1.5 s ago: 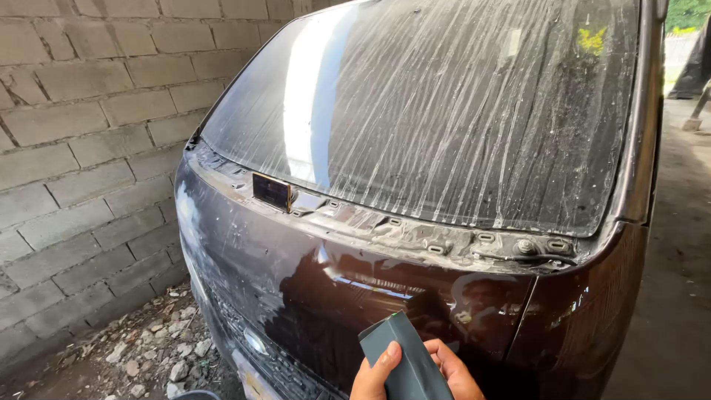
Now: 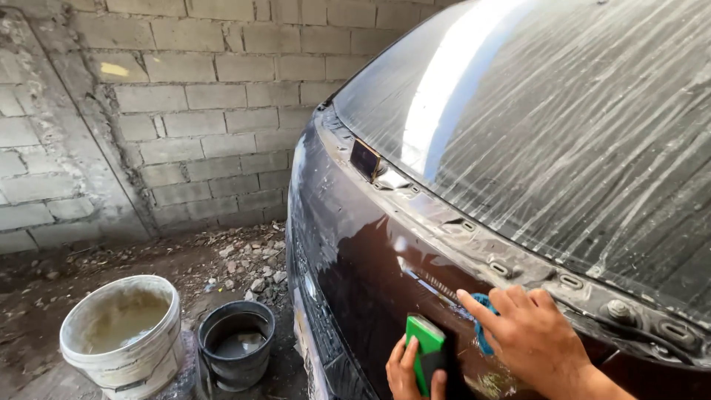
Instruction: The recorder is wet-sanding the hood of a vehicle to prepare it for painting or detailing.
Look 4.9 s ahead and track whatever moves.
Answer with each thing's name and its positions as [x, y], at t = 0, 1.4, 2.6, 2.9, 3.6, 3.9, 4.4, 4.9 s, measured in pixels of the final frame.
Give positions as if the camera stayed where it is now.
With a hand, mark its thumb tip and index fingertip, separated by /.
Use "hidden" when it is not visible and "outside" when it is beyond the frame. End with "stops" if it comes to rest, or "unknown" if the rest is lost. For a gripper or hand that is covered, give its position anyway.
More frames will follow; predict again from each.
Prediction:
green sanding block with sandpaper: [429, 364] [568, 371] [569, 379] [544, 372] [499, 369] [474, 346] [484, 368] outside
blue cloth: [483, 322] [600, 290] [615, 294] [611, 294] [590, 343] [586, 344] [581, 343] [588, 349]
left hand: [443, 367]/[411, 340] [587, 353]/[562, 309] [610, 370]/[583, 329] [588, 361]/[566, 315] [531, 362]/[504, 319] [498, 333]/[475, 293] [511, 370]/[484, 325] outside/[527, 370]
right hand: [484, 328]/[467, 295] [596, 276]/[588, 264] [595, 281]/[604, 266] [592, 279]/[601, 264] [576, 328]/[585, 309] [574, 329]/[582, 311] [571, 329]/[575, 303] [569, 330]/[577, 303]

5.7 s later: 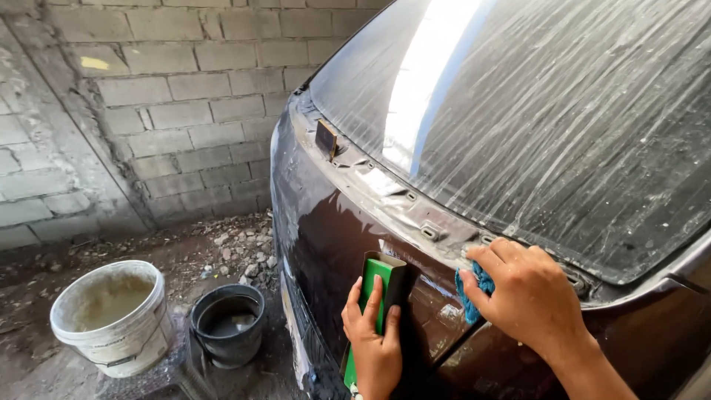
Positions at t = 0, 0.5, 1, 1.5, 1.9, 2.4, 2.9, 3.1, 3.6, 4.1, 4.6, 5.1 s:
green sanding block with sandpaper: [375, 317] [399, 313] [356, 259] [345, 249] [347, 258] [377, 282] [340, 248] [372, 289] [330, 257] [323, 264] [324, 274] [332, 276]
blue cloth: [473, 291] [466, 293] [447, 273] [440, 272] [441, 271] [437, 277] [442, 271] [441, 273] [441, 268] [439, 273] [381, 251] [339, 221]
left hand: [402, 319]/[383, 288] [415, 304]/[395, 272] [388, 251]/[376, 221] [373, 230]/[362, 205] [375, 241]/[361, 215] [404, 274]/[390, 239] [368, 236]/[355, 212] [388, 278]/[373, 246] [351, 244]/[338, 221] [341, 246]/[326, 225] [343, 256]/[326, 235] [352, 267]/[334, 243]
right hand: [466, 273]/[473, 256] [447, 296]/[465, 261] [436, 270]/[438, 252] [431, 268]/[435, 247] [433, 267]/[441, 247] [431, 269]/[439, 250] [433, 265]/[442, 247] [432, 267]/[438, 246] [434, 262]/[442, 243] [432, 265]/[437, 247] [372, 249]/[380, 242] [329, 206]/[338, 201]

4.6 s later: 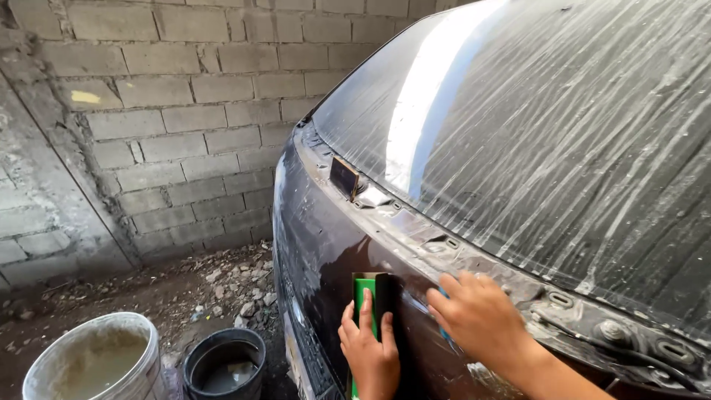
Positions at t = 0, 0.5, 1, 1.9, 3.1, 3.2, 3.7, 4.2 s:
green sanding block with sandpaper: [368, 336] [374, 336] [363, 292] [364, 286] [348, 296] [366, 328] [356, 331] [323, 300]
blue cloth: [443, 313] [380, 272] [422, 288] [423, 274] [421, 276] stops
left hand: [388, 313]/[367, 290] [396, 325]/[374, 297] [385, 271]/[370, 249] [386, 263]/[372, 241] [365, 272]/[350, 256] [381, 302]/[364, 279] [370, 309]/[353, 287] [331, 284]/[316, 271]
right hand: [433, 311]/[442, 302] [368, 256]/[377, 249] [414, 287]/[419, 267] [419, 290]/[417, 263] [419, 291]/[417, 262] [420, 289]/[417, 257] [418, 292]/[416, 261] [415, 288]/[412, 259]

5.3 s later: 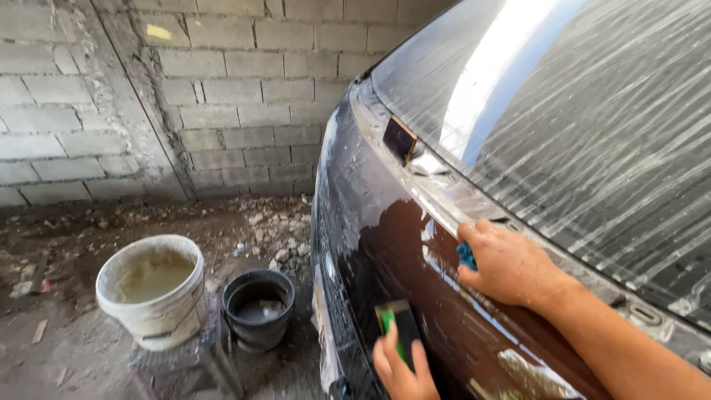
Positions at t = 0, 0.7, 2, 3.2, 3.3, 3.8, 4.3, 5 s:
green sanding block with sandpaper: [403, 353] outside outside outside outside outside outside outside
blue cloth: [467, 257] [477, 265] [509, 296] [505, 296] [509, 302] [500, 295] [499, 286] [501, 297]
left hand: [418, 348]/[392, 330] [449, 385]/[418, 360] [469, 399]/[431, 376] [422, 373]/[393, 358] [442, 397]/[409, 380] outside [405, 380]/[378, 368] outside
right hand: [462, 272]/[465, 236] [473, 285]/[478, 249] [510, 320]/[514, 279] [505, 315]/[510, 275] [506, 318]/[510, 276] [502, 315]/[506, 273] [501, 309]/[503, 275] [500, 320]/[503, 280]

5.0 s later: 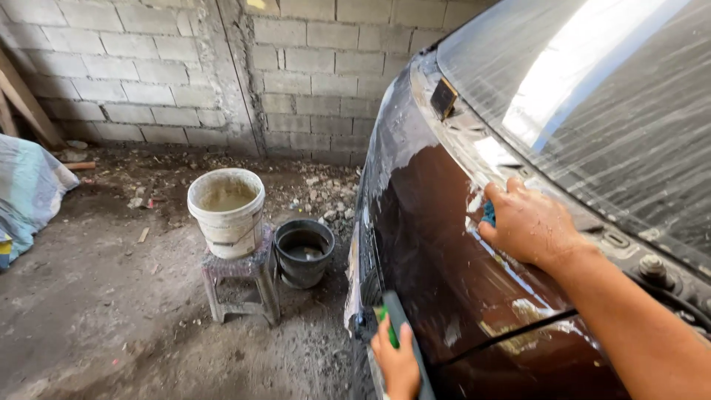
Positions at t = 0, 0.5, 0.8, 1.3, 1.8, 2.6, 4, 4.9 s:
green sanding block with sandpaper: [404, 350] [425, 368] [418, 347] [419, 364] [404, 348] [409, 352] [399, 344] [394, 325]
blue cloth: [488, 213] [486, 218] [487, 215] [485, 217] [456, 245] hidden [460, 244] [421, 264]
left hand: [411, 330]/[389, 315] [437, 361]/[412, 342] [432, 341]/[409, 323] [431, 361]/[406, 337] [412, 334]/[390, 317] [415, 333]/[391, 319] [408, 331]/[386, 322] [397, 322]/[382, 310]
right hand: [482, 230]/[494, 202] [481, 227]/[492, 200] [481, 223]/[493, 198] [482, 225]/[492, 200] [458, 263]/[450, 238] [453, 286]/[460, 285] [451, 255]/[457, 236] [418, 276]/[419, 260]

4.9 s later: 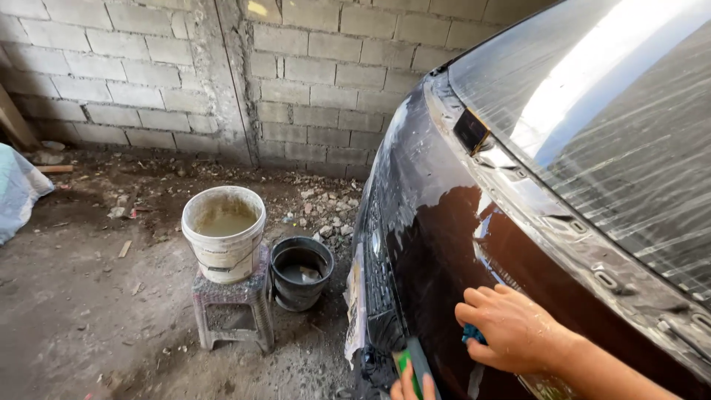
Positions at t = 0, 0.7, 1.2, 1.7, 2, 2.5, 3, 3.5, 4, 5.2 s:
green sanding block with sandpaper: [416, 378] [411, 376] [400, 382] [415, 395] [448, 392] [428, 362] [412, 336] [407, 331] [412, 338] [396, 281]
blue cloth: [472, 333] [471, 331] [469, 330] [466, 335] [465, 336] [466, 339] [462, 341] [465, 344] [463, 342] [447, 283]
left hand: [418, 373]/[401, 360] [411, 356]/[392, 344] [416, 373]/[392, 357] [425, 389]/[406, 373] [456, 395]/[430, 372] [432, 349]/[412, 336] [411, 315]/[395, 307] [410, 316]/[396, 308] [418, 330]/[399, 318] [395, 265]/[388, 261]
right hand: [470, 349]/[469, 329] [477, 341]/[464, 319] [476, 343]/[464, 322] [474, 347]/[463, 327] [471, 348]/[460, 329] [470, 353]/[462, 335] [467, 352]/[456, 336] [467, 352]/[462, 337] [464, 350]/[456, 330] [446, 290]/[445, 276]

